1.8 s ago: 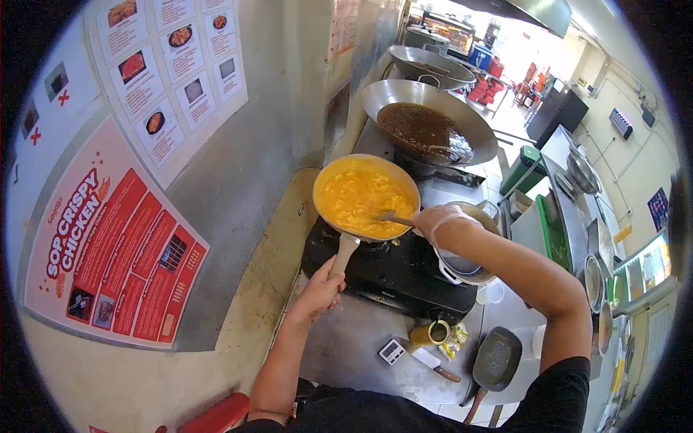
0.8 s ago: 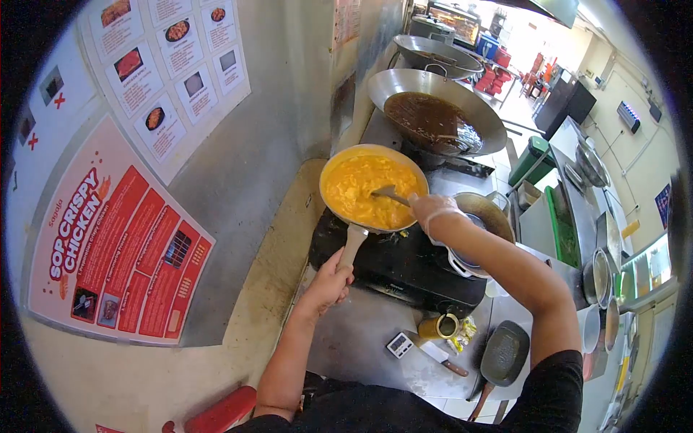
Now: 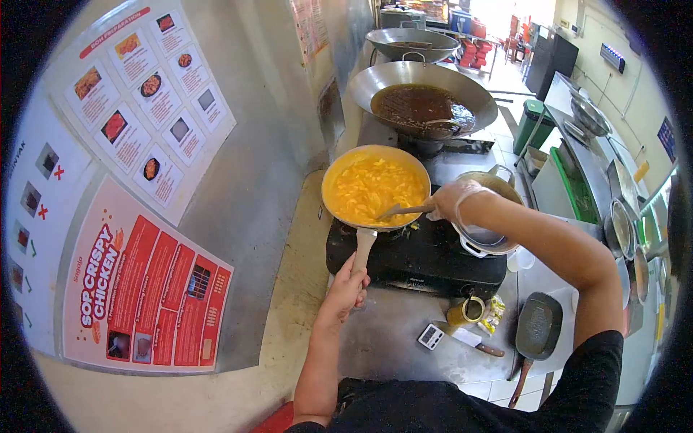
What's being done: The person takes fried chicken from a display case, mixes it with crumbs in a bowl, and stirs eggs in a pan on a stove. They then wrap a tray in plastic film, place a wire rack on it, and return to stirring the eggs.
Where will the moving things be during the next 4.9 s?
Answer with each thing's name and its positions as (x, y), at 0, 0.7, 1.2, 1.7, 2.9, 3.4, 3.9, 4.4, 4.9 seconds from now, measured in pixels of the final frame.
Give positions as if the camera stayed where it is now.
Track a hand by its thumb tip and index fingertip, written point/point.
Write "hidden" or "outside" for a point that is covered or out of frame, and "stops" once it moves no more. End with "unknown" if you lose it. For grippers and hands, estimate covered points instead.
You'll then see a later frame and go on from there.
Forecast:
metal stirring utensil: (404, 210) (402, 167) (371, 199) (383, 148) (381, 168) (408, 217) (365, 183) (399, 221) (387, 208)
right hand: (438, 214)/(443, 214) (440, 180)/(437, 178) (410, 195)/(413, 195) (416, 145)/(411, 129) (415, 166)/(415, 163) (460, 220)/(448, 208) (401, 194)/(397, 187) (438, 226)/(431, 217) (426, 219)/(424, 211)

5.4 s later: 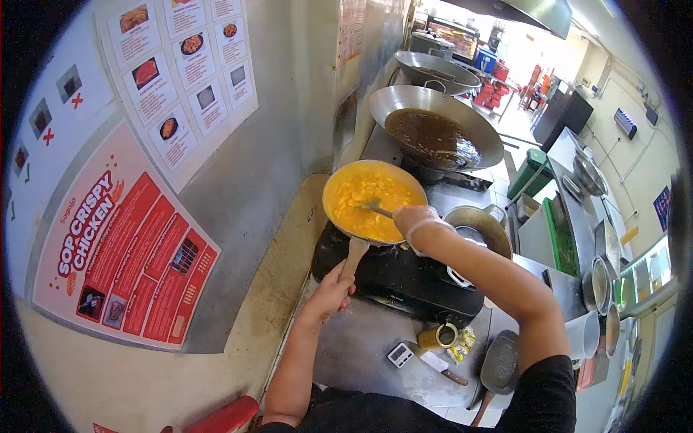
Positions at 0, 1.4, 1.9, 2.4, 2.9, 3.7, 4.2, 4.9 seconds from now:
metal stirring utensil: (378, 209) (562, 347) hidden hidden hidden hidden hidden hidden
left hand: (353, 278)/(352, 261) outside/(505, 406) outside outside/(575, 430) (543, 391)/(548, 370) (566, 413)/(567, 407) (570, 397)/(563, 397) (571, 389)/(566, 391)
right hand: (410, 232)/(408, 224) (548, 407)/(553, 399) outside outside (543, 407)/(558, 392) (588, 383)/(589, 381) (597, 382)/(597, 378) (610, 362)/(609, 360)

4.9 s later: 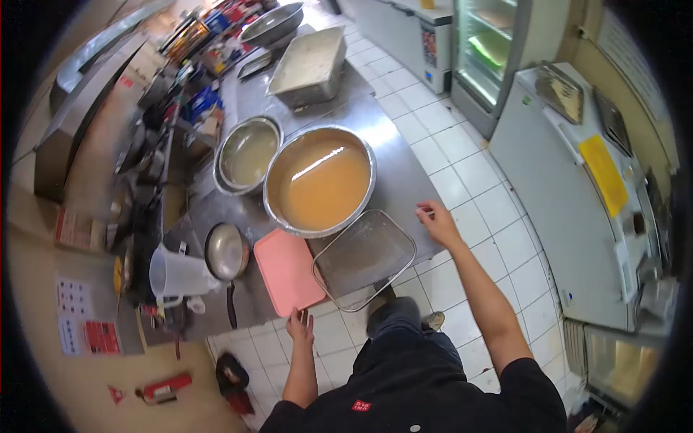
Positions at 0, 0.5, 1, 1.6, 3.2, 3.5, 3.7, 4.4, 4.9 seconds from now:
pink plastic tray: (289, 271) (293, 289) (305, 329) (379, 266) hidden outside outside outside outside
yellow roll of plastic film: outside outside outside outside outside outside outside (438, 11) (410, 6)
left hand: (293, 309)/(296, 311) (312, 330)/(308, 331) (339, 367)/(336, 373) (418, 308)/(424, 329) unknown
right hand: (417, 213)/(419, 207) (464, 205)/(459, 201) (535, 178)/(534, 185) (442, 72)/(440, 76) unknown

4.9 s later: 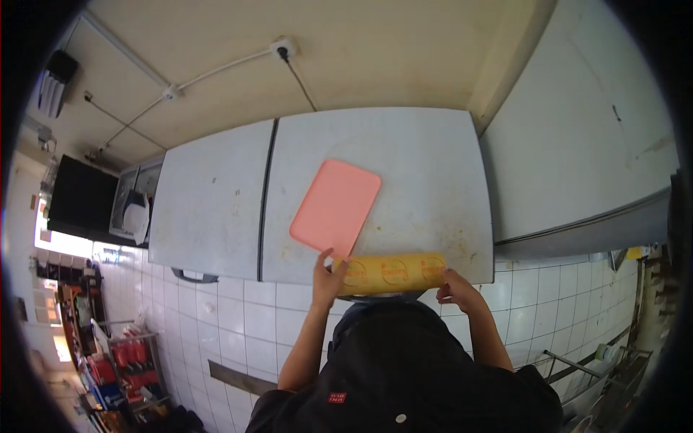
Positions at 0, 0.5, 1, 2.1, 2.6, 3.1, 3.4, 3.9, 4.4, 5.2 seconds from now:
yellow roll of plastic film: (393, 273) (371, 263) (373, 263) (368, 263) (364, 260) (370, 253) (373, 255) (397, 233) (398, 249) (413, 242)
left hand: (346, 260)/(334, 249) (318, 254)/(316, 252) (316, 254)/(314, 254) (378, 278)/(380, 250) (373, 277)/(373, 273) (355, 277)/(348, 247) (361, 285)/(349, 251) (386, 270)/(379, 237) (380, 288)/(373, 249) (384, 277)/(370, 240)
right hand: (444, 269)/(438, 277) (402, 263)/(404, 252) (399, 269)/(405, 262) (388, 287)/(395, 285) (377, 281)/(384, 272) (373, 276)/(378, 273) (368, 274)/(376, 266) (399, 255)/(402, 255) (407, 269)/(416, 267) (399, 274)/(401, 268)

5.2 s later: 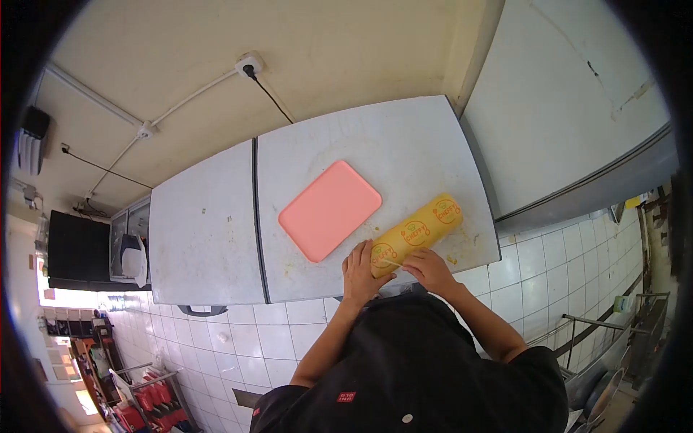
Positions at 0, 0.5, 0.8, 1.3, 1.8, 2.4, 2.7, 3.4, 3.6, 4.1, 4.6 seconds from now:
pink plastic tray: (330, 210) (330, 210) (330, 210) (330, 210) (330, 210) (313, 193) (290, 188) (321, 190) (321, 191) (319, 196) (314, 201)
yellow roll of plastic film: (413, 235) (389, 240) (389, 245) (371, 254) (357, 230) stops
left hand: (391, 276)/(370, 241) (380, 280)/(381, 270) (365, 278)/(368, 273) (334, 296)/(337, 294) (253, 226)/(264, 222) (264, 180)/(273, 191) (238, 179)/(256, 179) (284, 178)/(266, 150) (311, 183)/(309, 173) (344, 202)/(326, 192) (262, 208)/(263, 205)
right hand: (406, 270)/(406, 264) (386, 290)/(384, 282) (405, 245)/(403, 231) (402, 241)/(397, 238) (344, 166)/(345, 167) (312, 143)/(316, 145) (307, 136)/(311, 137) (312, 143)/(320, 144) (314, 143)/(322, 142) (317, 143)/(325, 143) (323, 147)/(330, 146)

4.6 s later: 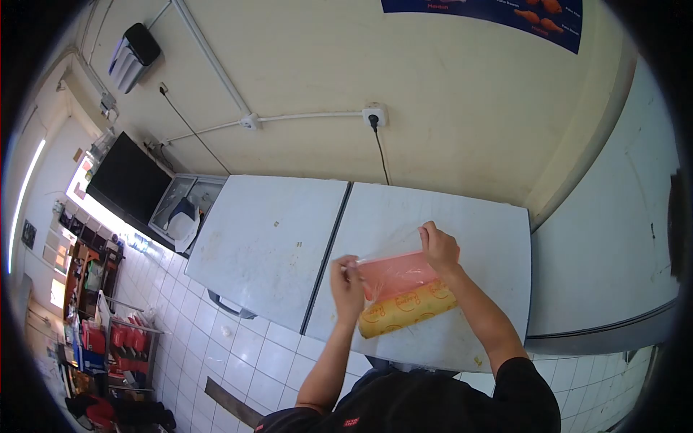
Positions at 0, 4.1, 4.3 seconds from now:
pink plastic tray: (397, 275) (440, 275) (458, 277)
left hand: (354, 264)/(355, 262) (423, 278)/(413, 274) (424, 284)/(418, 277)
right hand: (422, 231)/(427, 231) (453, 193)/(460, 202) (472, 210)/(468, 203)

